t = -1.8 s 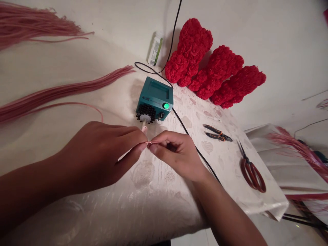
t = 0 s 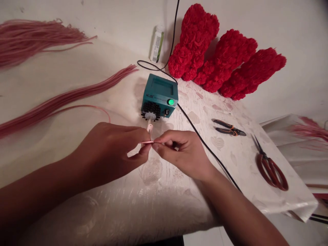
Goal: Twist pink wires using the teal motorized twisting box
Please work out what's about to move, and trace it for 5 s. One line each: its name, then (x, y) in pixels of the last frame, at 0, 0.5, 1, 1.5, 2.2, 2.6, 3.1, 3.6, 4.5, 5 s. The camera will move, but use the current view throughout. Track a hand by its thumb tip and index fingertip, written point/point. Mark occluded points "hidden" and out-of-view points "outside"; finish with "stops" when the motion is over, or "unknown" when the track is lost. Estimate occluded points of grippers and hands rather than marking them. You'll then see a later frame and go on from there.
left hand: (143, 143)/(140, 149) (139, 142)/(138, 150) (142, 148)/(142, 153) (142, 147)/(141, 154) (142, 154)/(144, 158) (143, 153)/(142, 162) (145, 147)/(142, 156) (143, 148)/(142, 156) (144, 151)/(139, 159) (146, 153)/(142, 160)
right hand: (152, 148)/(154, 151) (152, 151)/(155, 153) (158, 159)/(158, 162) (152, 160)/(156, 163) (162, 156)/(168, 163) (167, 153)/(169, 162) (166, 148)/(167, 152) (164, 151)/(165, 154) (159, 155)/(161, 158) (162, 158)/(165, 158)

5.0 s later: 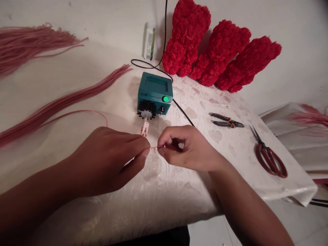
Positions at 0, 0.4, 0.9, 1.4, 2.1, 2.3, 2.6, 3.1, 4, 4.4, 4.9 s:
single thin pink wire: (102, 115) (106, 115) (106, 113) (106, 112) (102, 109) (101, 110) (102, 111) (105, 111) (105, 109) (105, 110) (108, 113)
left hand: (143, 150)/(140, 158) (145, 144)/(147, 150) (145, 140)/(148, 145) (147, 137)/(149, 143) (147, 136)/(153, 132) (147, 138)/(162, 131) (148, 139)/(157, 135) (147, 138)/(156, 134) (146, 140)/(152, 141) (146, 140)/(152, 142) (146, 142)/(146, 146)
right hand: (160, 154)/(162, 154) (164, 148)/(166, 149) (158, 147)/(161, 142) (157, 141)/(158, 140) (155, 140)/(155, 142) (155, 140)/(154, 141) (153, 143)/(154, 141) (156, 140)/(158, 139) (160, 138)/(160, 133) (157, 143)/(156, 146) (157, 145)/(163, 152)

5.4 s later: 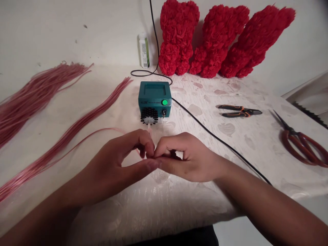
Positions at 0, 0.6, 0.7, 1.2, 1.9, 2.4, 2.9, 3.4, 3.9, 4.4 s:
single thin pink wire: (112, 128) (112, 131) (112, 132) (111, 132) (111, 130) (108, 125) (109, 126) (109, 129) (106, 128) (103, 129)
left hand: (156, 157)/(149, 158) (156, 169)/(143, 184) (157, 170)/(144, 186) (152, 164)/(149, 184) (152, 159)/(138, 173) (147, 152)/(147, 161) (151, 154)/(145, 163) (149, 156)/(142, 170) (148, 151)/(140, 168) (146, 152)/(137, 174)
right hand: (155, 168)/(162, 168) (157, 167)/(163, 170) (157, 167)/(163, 171) (157, 162)/(163, 168) (152, 154)/(164, 164) (158, 132)/(163, 153) (153, 149)/(163, 161) (155, 150)/(166, 161) (154, 156)/(155, 154) (159, 146)/(160, 148)

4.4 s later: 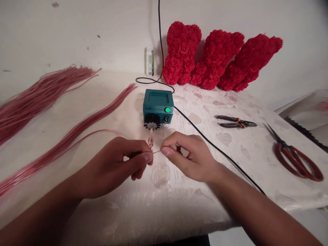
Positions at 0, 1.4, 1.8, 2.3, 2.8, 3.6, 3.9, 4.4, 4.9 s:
single thin pink wire: (112, 131) (95, 133) (99, 142) (110, 139) (116, 144) (118, 145) (118, 144) (117, 144) (115, 142)
left hand: (149, 156)/(140, 176) (138, 152)/(139, 164) (133, 174)/(131, 187) (140, 166)/(140, 178) (143, 162)/(142, 173) (148, 160)/(149, 168) (147, 159)/(147, 168) (147, 159)/(149, 169) (147, 158)/(146, 170)
right hand: (162, 150)/(162, 152) (145, 132)/(159, 149) (144, 131)/(153, 143) (146, 131)/(153, 142) (147, 130)/(153, 143) (144, 130)/(152, 144) (144, 130)/(155, 145) (145, 128)/(157, 147) (145, 130)/(152, 146)

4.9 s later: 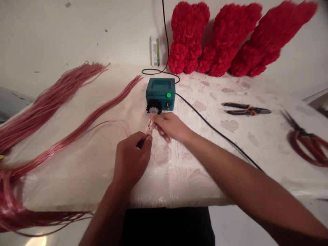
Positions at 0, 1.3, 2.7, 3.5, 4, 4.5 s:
single thin pink wire: (121, 124) (119, 124) (121, 122) (116, 124) stops
red-handled scissors: (306, 140) (306, 140) (306, 140) (307, 140) (322, 139) outside
left hand: (150, 139)/(149, 149) (147, 149)/(149, 157) (150, 150)/(151, 159) (146, 150)/(148, 158) stops
right hand: (147, 114)/(155, 130) (167, 92)/(166, 92) (156, 147)/(155, 148) (293, 130)/(297, 132) unknown

